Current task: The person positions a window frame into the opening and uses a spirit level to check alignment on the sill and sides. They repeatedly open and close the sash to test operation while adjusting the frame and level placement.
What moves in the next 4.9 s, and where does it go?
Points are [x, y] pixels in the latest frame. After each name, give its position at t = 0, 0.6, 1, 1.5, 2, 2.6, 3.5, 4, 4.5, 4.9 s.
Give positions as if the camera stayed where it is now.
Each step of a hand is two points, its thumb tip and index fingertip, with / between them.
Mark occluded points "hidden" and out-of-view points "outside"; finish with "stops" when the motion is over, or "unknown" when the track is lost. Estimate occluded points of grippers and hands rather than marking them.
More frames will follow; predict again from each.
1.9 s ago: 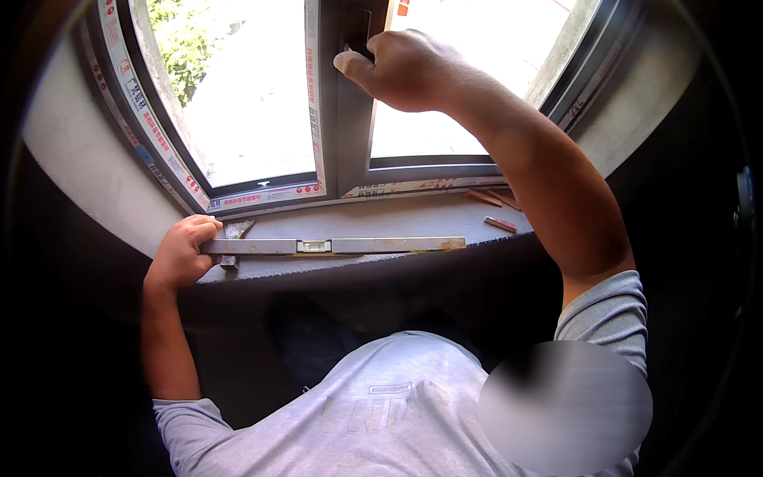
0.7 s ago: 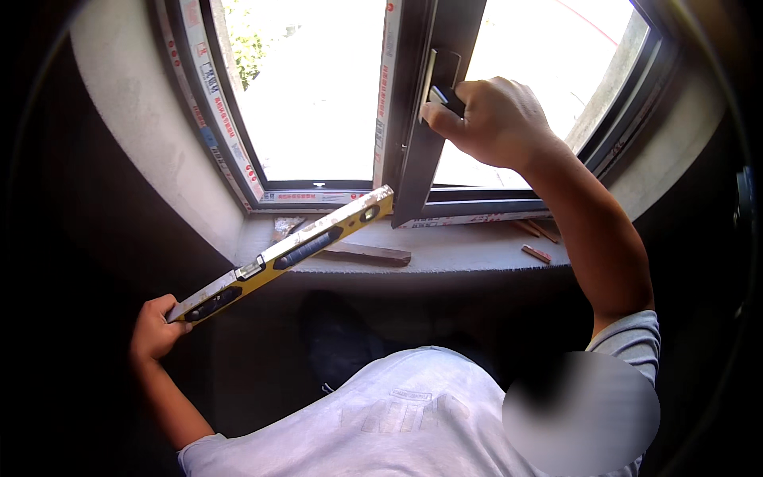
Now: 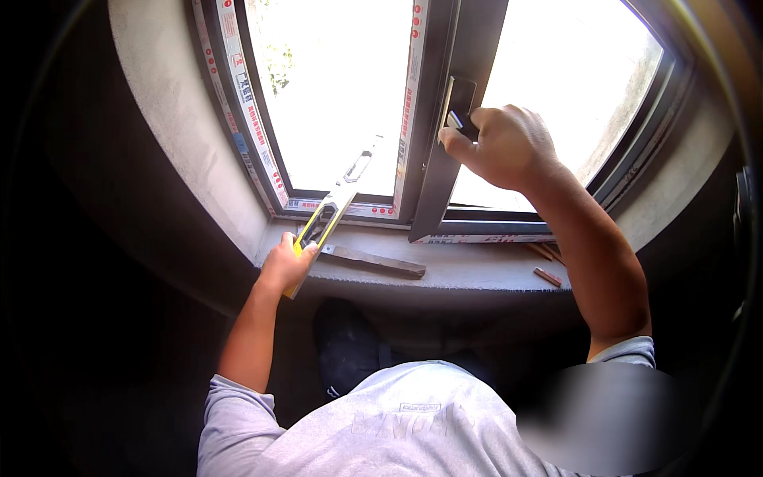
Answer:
yellow spirit level: [333, 211] [336, 208] [336, 208] [340, 218] [338, 231] [350, 262] [356, 256] stops
dark-framed window sash with handle: [548, 105] [549, 110] [547, 108] [547, 110] [550, 112] [548, 115] [544, 99] [570, 178] [667, 229] [685, 243]
left hand: [315, 248]/[292, 245] [335, 262]/[301, 224] [349, 227]/[323, 195] [352, 233]/[327, 203] [357, 227]/[328, 195] [366, 239]/[337, 224] [428, 75]/[410, 56] [451, 71]/[428, 58] [444, 70]/[418, 57] [447, 71]/[418, 56]
right hand: [445, 134]/[488, 153] [446, 135]/[492, 154] [444, 134]/[486, 149] [447, 135]/[486, 151] [446, 134]/[479, 148] [447, 134]/[478, 149] [444, 131]/[470, 143] [550, 330]/[580, 310] [687, 400]/[690, 384] [705, 383]/[706, 373]

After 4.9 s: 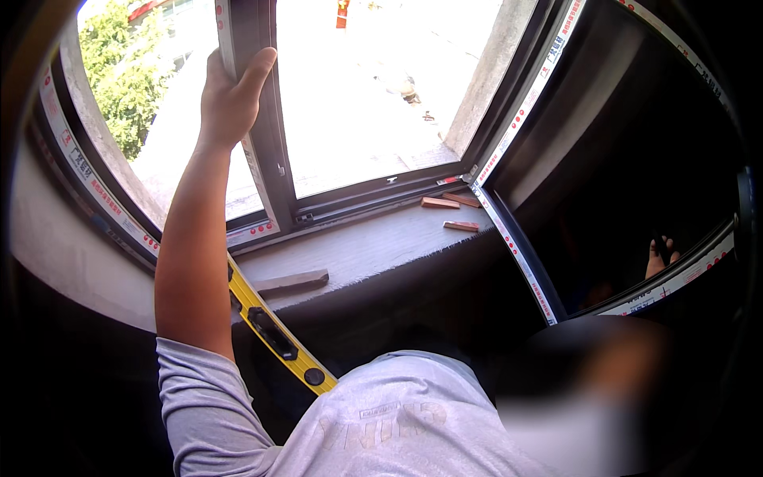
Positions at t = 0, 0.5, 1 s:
right hand: [676, 270]/[673, 261] [715, 315]/[723, 291] outside

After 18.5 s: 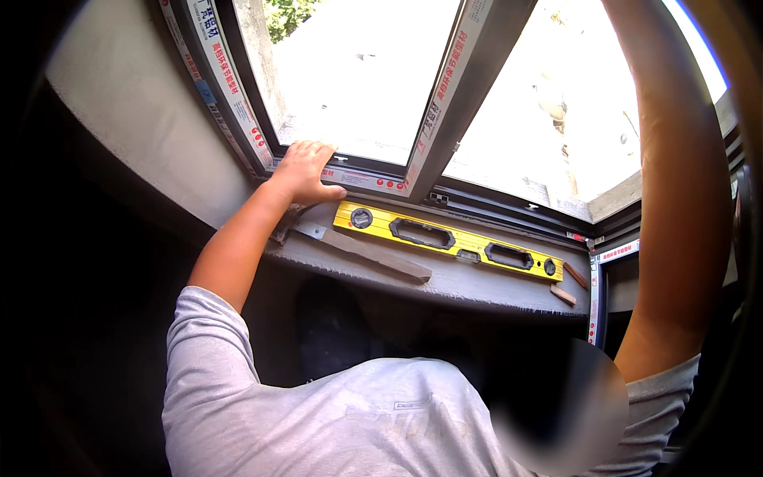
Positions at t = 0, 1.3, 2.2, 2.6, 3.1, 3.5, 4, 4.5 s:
dark-framed window sash with handle: [691, 322] [691, 322] [695, 378] [682, 362] [679, 348] [677, 352] [675, 381] [653, 348]
left hand: [349, 190]/[341, 141] [534, 5]/outside outside outside outside outside outside [551, 11]/outside

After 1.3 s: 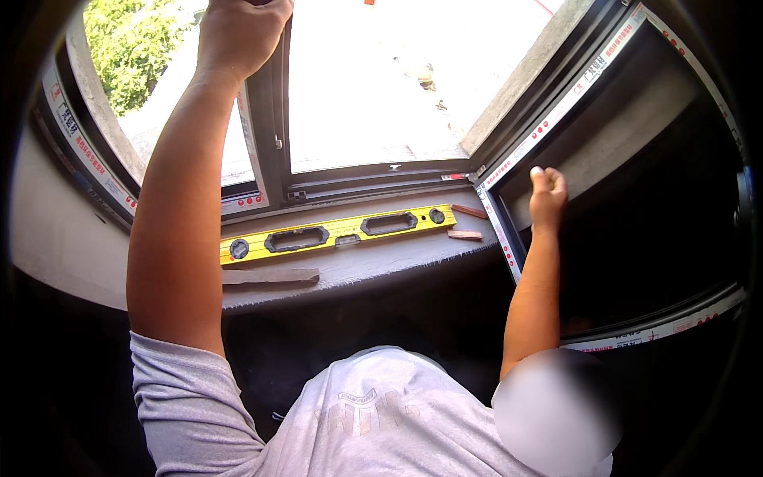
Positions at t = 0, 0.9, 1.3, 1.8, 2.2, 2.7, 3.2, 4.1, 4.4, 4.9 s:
dark-framed window sash with handle: [638, 191] [641, 225] [618, 218] [607, 211] [607, 215] [622, 239] [564, 227] stops
left hand: outside [243, 4]/outside [228, 0]/outside [220, 4]/outside [226, 3]/outside outside outside outside outside outside
right hand: [535, 169]/[547, 169] [502, 230]/[494, 253] [488, 231]/[488, 243] [483, 228]/[485, 223] [485, 233]/[484, 223] [494, 237]/[493, 230] [466, 233]/[469, 236] [393, 237]/[372, 208] [397, 225]/[375, 206] [377, 224]/[385, 211]

